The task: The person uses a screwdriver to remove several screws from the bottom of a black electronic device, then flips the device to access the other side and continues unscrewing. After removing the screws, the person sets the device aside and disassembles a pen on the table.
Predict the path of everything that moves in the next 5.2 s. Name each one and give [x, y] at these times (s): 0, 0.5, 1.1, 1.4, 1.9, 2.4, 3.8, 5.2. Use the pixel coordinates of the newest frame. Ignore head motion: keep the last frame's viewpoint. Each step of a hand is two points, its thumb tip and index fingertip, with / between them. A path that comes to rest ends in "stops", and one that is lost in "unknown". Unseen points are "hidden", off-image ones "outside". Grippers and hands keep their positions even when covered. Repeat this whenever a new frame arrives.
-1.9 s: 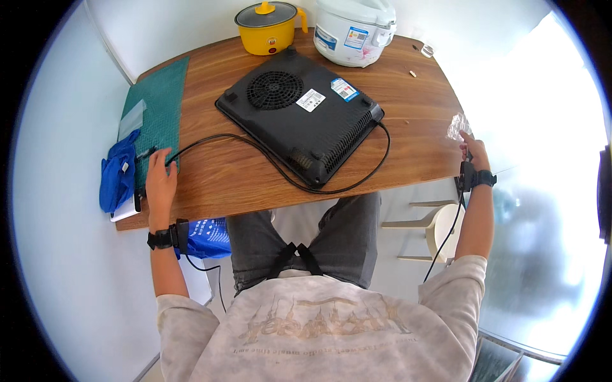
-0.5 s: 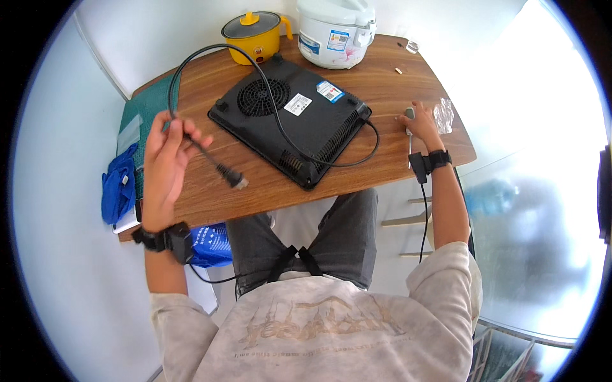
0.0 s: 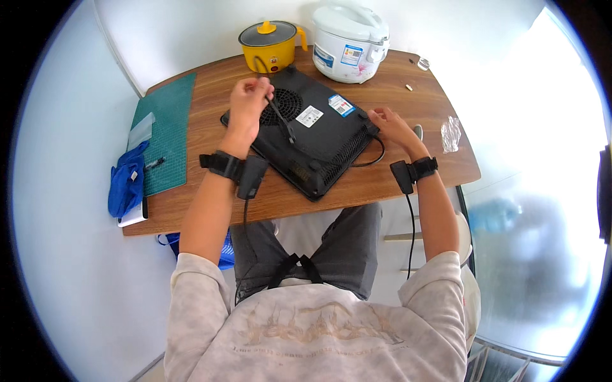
black induction cooker: [304, 129] [299, 128] [299, 134] [300, 141] [299, 146] [271, 143] [163, 96] [159, 94]
black power cord: [268, 91] [283, 95] [283, 95] [283, 95] [273, 124] [222, 133] [137, 114] [131, 103]
clear pen barrel with black clip: [155, 163] [155, 163] [155, 163] [155, 163] [155, 163] [155, 163] [155, 163] [157, 148]
left hand: [264, 78]/[265, 86] [261, 122]/[245, 141] [246, 133]/[230, 150] [235, 151]/[223, 172] [258, 172]/[228, 172] [220, 169]/[206, 167] [130, 119]/[128, 123] [151, 151]/[156, 142]
right hand: [369, 112]/[376, 113] [351, 117]/[370, 122] [352, 176]/[373, 176] [376, 176]/[367, 190] [358, 178]/[354, 186] [337, 181]/[334, 177] [171, 112]/[193, 117] [319, 205]/[304, 185]

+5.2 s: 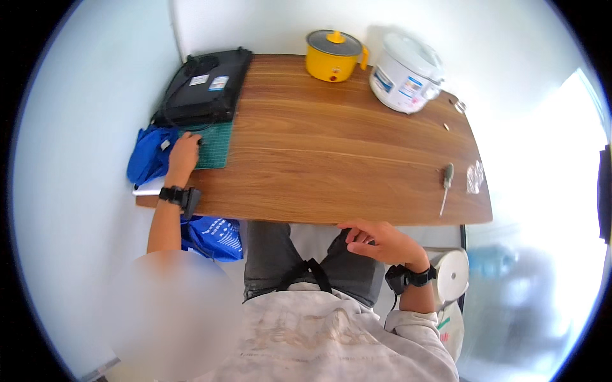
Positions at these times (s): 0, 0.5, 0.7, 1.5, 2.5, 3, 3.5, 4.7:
clear pen barrel with black clip: [198, 141] [300, 149] [343, 143] [341, 135] [346, 135] [350, 133] [346, 134] [392, 121]
black pen grip section: hidden hidden hidden hidden [328, 135] [328, 135] [327, 136] [309, 140]
left hand: [193, 146]/[199, 137] [295, 156]/[301, 145] [342, 148]/[342, 133] [328, 139]/[330, 130] [323, 132]/[320, 137] [324, 133]/[320, 139] [324, 133]/[320, 139] [309, 142]/[310, 134]
right hand: [350, 247]/[340, 226] [363, 197]/[357, 194] [350, 143]/[348, 152] [355, 124]/[353, 143] [356, 136]/[356, 132] [359, 128]/[358, 129] [359, 129]/[360, 129] [400, 116]/[398, 115]

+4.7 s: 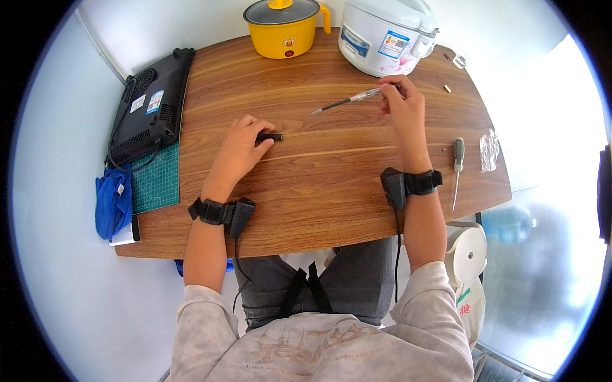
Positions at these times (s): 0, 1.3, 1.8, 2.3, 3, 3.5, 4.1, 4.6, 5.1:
clear pen barrel with black clip: [373, 93] [315, 120] [337, 103] [295, 141] [260, 114] [263, 112] [277, 120] [262, 121] [258, 125]
black pen grip section: [271, 138] hidden [272, 165] [272, 165] [272, 165] [272, 165] [272, 165] [267, 163] [321, 96]
thin pen ink refill: [332, 105] [276, 103] [276, 103] [276, 103] [297, 94] [328, 92] [316, 101] [259, 75] [271, 86]
left hand: [270, 141]/[269, 130] [297, 145]/[296, 134] [286, 145]/[284, 139] [297, 146]/[297, 118] [263, 105]/[255, 104] [262, 108]/[259, 112] [272, 117]/[284, 119] [259, 106]/[264, 109] [260, 115]/[268, 97]
right hand: [382, 83]/[379, 83] [324, 118]/[326, 103] [341, 103]/[343, 89] [298, 131]/[294, 116] [313, 101]/[316, 98] [297, 101]/[302, 99] [285, 119]/[291, 110] [276, 173]/[267, 161] [315, 109]/[316, 98]

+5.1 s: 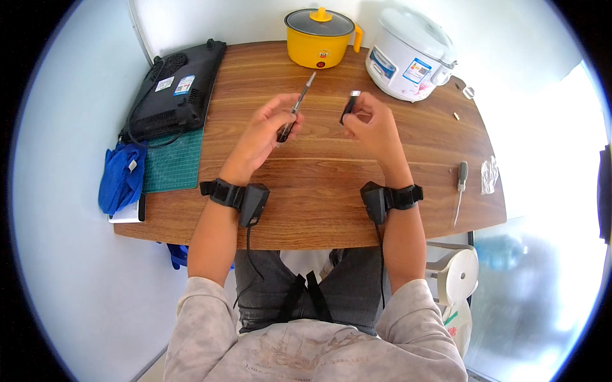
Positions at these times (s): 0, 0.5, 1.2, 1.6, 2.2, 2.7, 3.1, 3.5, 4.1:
clear pen barrel with black clip: [289, 124] [299, 136] [310, 130] [308, 131] [297, 127] stops
black pen grip section: [349, 107] [359, 96] [333, 118] [333, 122] [321, 118] [322, 123] stops
thin pen ink refill: [305, 91] [326, 113] hidden hidden hidden hidden hidden hidden hidden
left hand: [293, 115]/[302, 100] [308, 130]/[316, 120] [314, 136]/[319, 120] [313, 141]/[314, 129] [306, 136]/[308, 123] [307, 136]/[305, 126] [309, 137]/[308, 124] [308, 138]/[307, 128] [307, 130]/[303, 123]
right hand: [344, 117]/[345, 108] [350, 100]/[353, 92] [324, 120]/[327, 122] [324, 119]/[330, 124] [336, 110]/[337, 117] [331, 118]/[336, 122] [330, 117]/[337, 121] [329, 117]/[337, 125] [332, 116]/[341, 124]

